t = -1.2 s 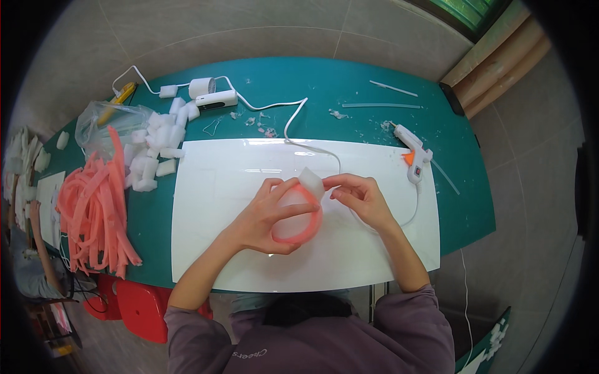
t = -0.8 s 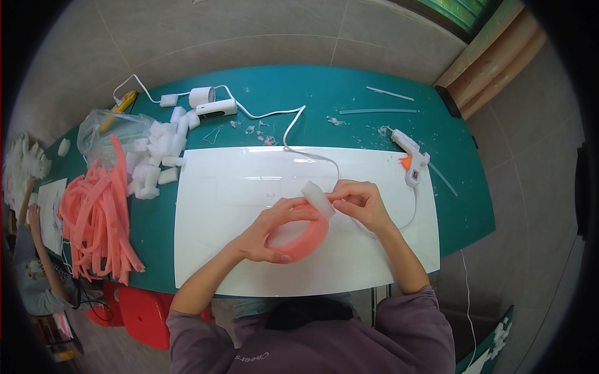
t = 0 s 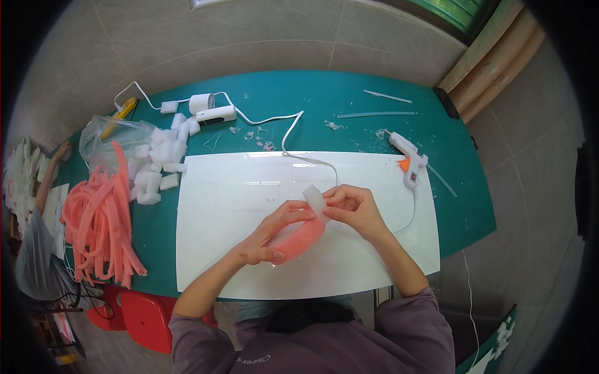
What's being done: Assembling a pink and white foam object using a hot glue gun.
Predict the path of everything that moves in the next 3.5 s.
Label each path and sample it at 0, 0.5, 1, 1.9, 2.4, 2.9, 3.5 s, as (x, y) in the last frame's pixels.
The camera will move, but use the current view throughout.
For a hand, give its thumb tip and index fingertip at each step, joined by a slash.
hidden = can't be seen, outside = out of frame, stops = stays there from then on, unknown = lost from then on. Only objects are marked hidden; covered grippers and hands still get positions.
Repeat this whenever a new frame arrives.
round pink and white foam piece with white block: (297, 236) (289, 228) (280, 220) stops
left hand: (283, 260)/(313, 217) (269, 243)/(304, 204) (248, 215)/(291, 188) (251, 210)/(294, 189) (251, 216)/(293, 194) (251, 209)/(291, 193) (256, 202)/(291, 188)
right hand: (326, 213)/(328, 208) (328, 208)/(323, 208) (318, 227)/(313, 200) (306, 227)/(313, 194) (306, 227)/(313, 199) (306, 225)/(313, 199) (306, 223)/(313, 194)

